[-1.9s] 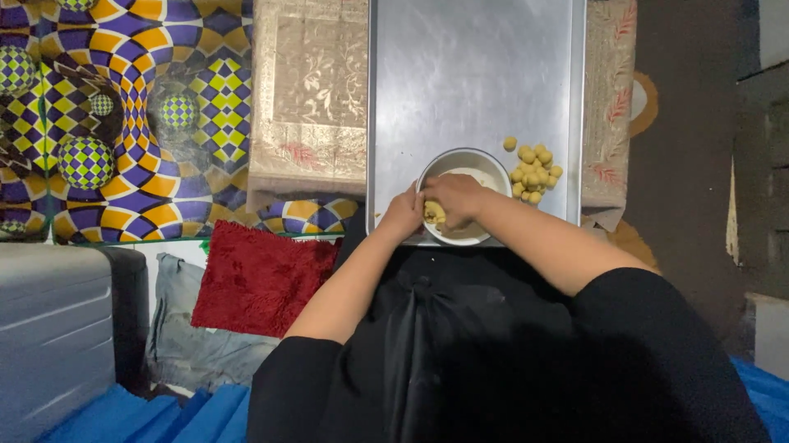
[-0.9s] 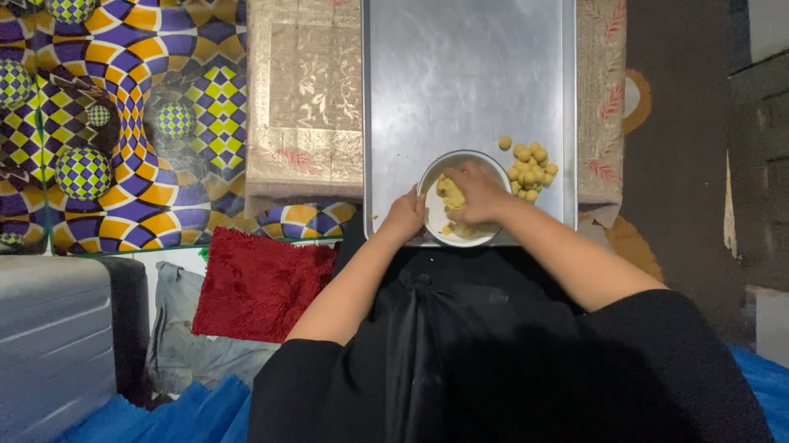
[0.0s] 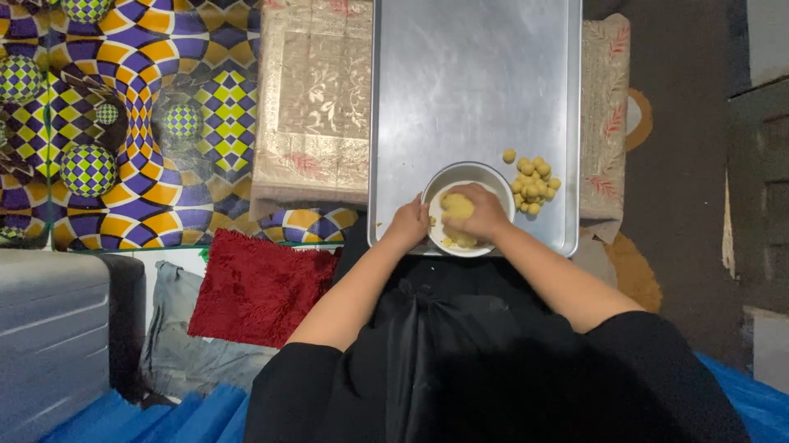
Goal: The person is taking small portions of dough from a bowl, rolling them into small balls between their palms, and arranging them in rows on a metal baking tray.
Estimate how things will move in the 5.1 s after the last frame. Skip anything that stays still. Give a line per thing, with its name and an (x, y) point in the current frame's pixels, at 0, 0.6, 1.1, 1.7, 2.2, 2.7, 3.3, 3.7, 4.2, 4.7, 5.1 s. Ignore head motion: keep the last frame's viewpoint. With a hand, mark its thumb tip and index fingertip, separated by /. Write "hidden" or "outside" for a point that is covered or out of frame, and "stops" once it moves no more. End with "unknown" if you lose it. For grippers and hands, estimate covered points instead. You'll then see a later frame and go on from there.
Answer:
large lump of yellow dough: (459, 209) (465, 224) (458, 226) (470, 197) (443, 211) (458, 227) (444, 216) (457, 192) (467, 227) (465, 204) (457, 192)
right hand: (446, 222)/(449, 191) (448, 232)/(476, 215) (444, 241)/(452, 215) (458, 194)/(478, 173) (435, 224)/(428, 196) (469, 231)/(458, 210) (437, 233)/(431, 205) (457, 211)/(444, 200) (479, 241)/(458, 222) (465, 215)/(466, 176) (445, 215)/(450, 198)

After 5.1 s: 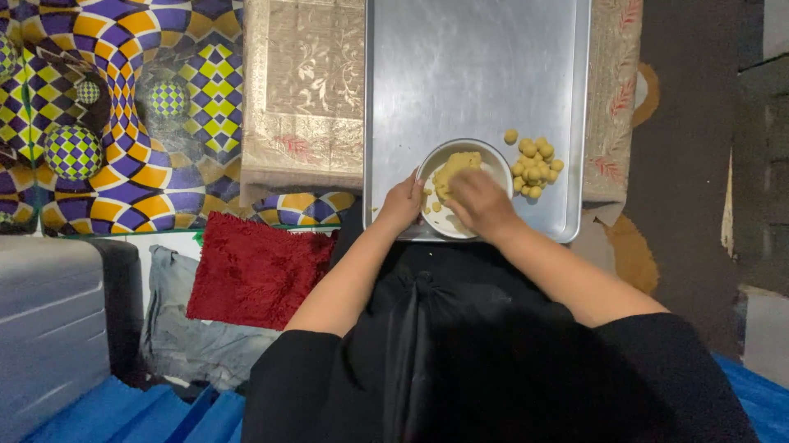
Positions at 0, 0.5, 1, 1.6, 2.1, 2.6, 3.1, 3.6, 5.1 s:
large lump of yellow dough: (456, 176) (462, 177) (462, 177) (452, 175) (454, 178) (450, 187) (444, 194) stops
right hand: (444, 200)/(449, 182) (438, 211)/(428, 202) (483, 198)/(474, 188) (452, 195)/(446, 193) (449, 208)/(447, 166) (458, 218)/(455, 182) (450, 211)/(441, 180) (462, 204)/(448, 180) (461, 190)/(449, 180)

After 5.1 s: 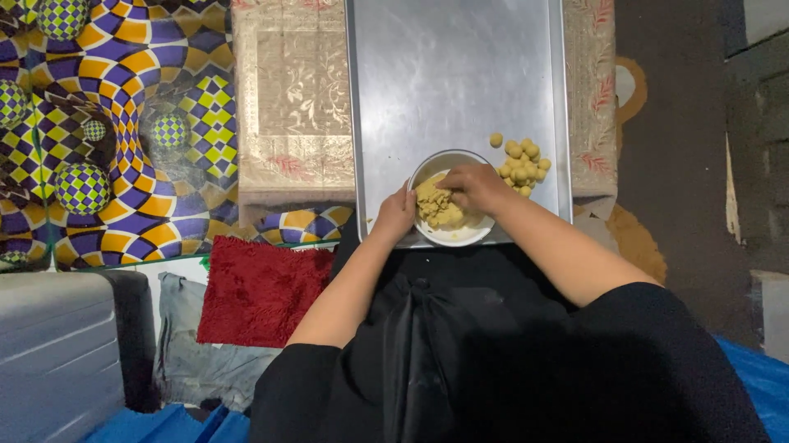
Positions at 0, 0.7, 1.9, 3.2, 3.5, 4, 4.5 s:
large lump of yellow dough: (438, 203) (438, 202) (435, 203) (441, 202) (439, 192) (436, 184) (438, 185)
right hand: (454, 197)/(441, 188) (433, 197)/(437, 177) (445, 219)/(427, 192) (465, 230)/(444, 174) (470, 207)/(439, 162) (469, 182)/(466, 175) (469, 207)/(470, 180)

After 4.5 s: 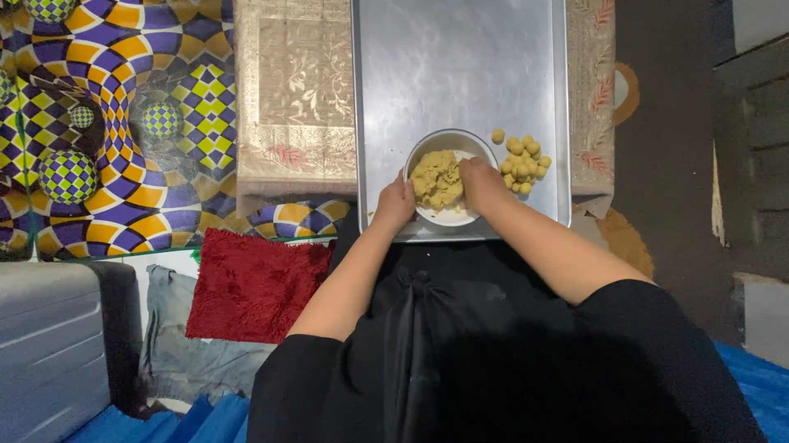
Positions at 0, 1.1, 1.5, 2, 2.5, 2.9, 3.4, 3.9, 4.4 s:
right hand: (466, 202)/(468, 175) (452, 184)/(449, 178) (452, 208)/(464, 176) (455, 194)/(454, 179) (437, 211)/(462, 149) (465, 195)/(461, 156) (468, 215)/(463, 155) (466, 182)/(463, 182) (464, 188)/(461, 177)

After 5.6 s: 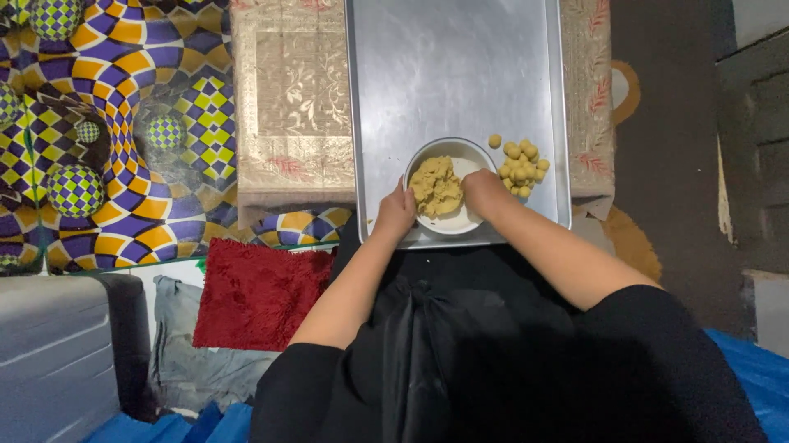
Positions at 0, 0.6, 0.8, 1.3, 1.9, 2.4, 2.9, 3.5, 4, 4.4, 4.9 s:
small piece of yellow dough: hidden hidden hidden hidden hidden hidden hidden hidden hidden (462, 179) (441, 190)
left hand: (410, 189)/(403, 179) (412, 192)/(404, 180) (413, 193)/(405, 180) (411, 191)/(404, 179) (409, 190)/(402, 177) (408, 190)/(402, 179) (409, 191)/(404, 180) (410, 193)/(403, 181) (414, 191)/(405, 178) (419, 167)/(395, 153) (439, 159)/(455, 165)
right hand: (470, 196)/(468, 193) (457, 202)/(447, 196) (457, 197)/(459, 184) (438, 193)/(441, 191) (478, 195)/(459, 172) (472, 203)/(474, 196) (475, 196)/(474, 193) (454, 205)/(457, 189) (439, 189)/(438, 182) (468, 178)/(457, 169) (443, 203)/(440, 203)

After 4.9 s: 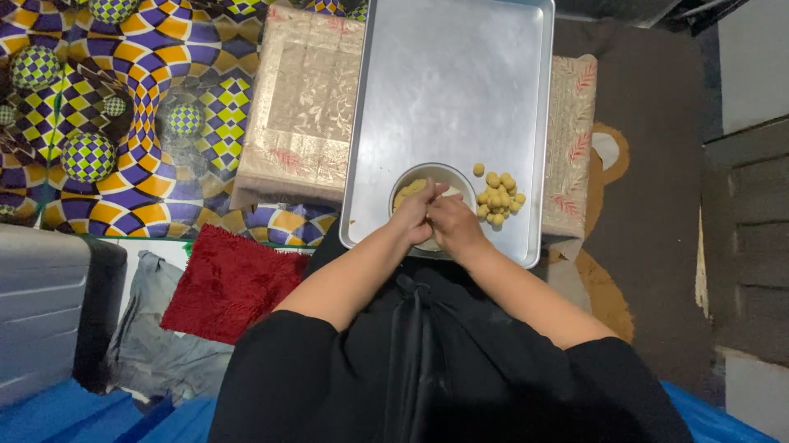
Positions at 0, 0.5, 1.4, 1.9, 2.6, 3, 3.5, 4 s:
small piece of yellow dough: (427, 206) (407, 213) (414, 213) (419, 212) (424, 217) (421, 222) (430, 212) (441, 214)
left hand: (428, 175)/(444, 185) (384, 172)/(424, 185) (408, 170)/(457, 193) (392, 177)/(444, 192) (420, 187)/(435, 192) (408, 184)/(436, 195) (418, 189)/(428, 193) (406, 165)/(415, 163)
right hand: (425, 215)/(423, 215) (443, 193)/(449, 196) (417, 198)/(446, 149) (426, 207)/(431, 199) (422, 218)/(424, 212) (419, 224)/(414, 214) (422, 217)/(424, 202) (444, 212)/(444, 198)

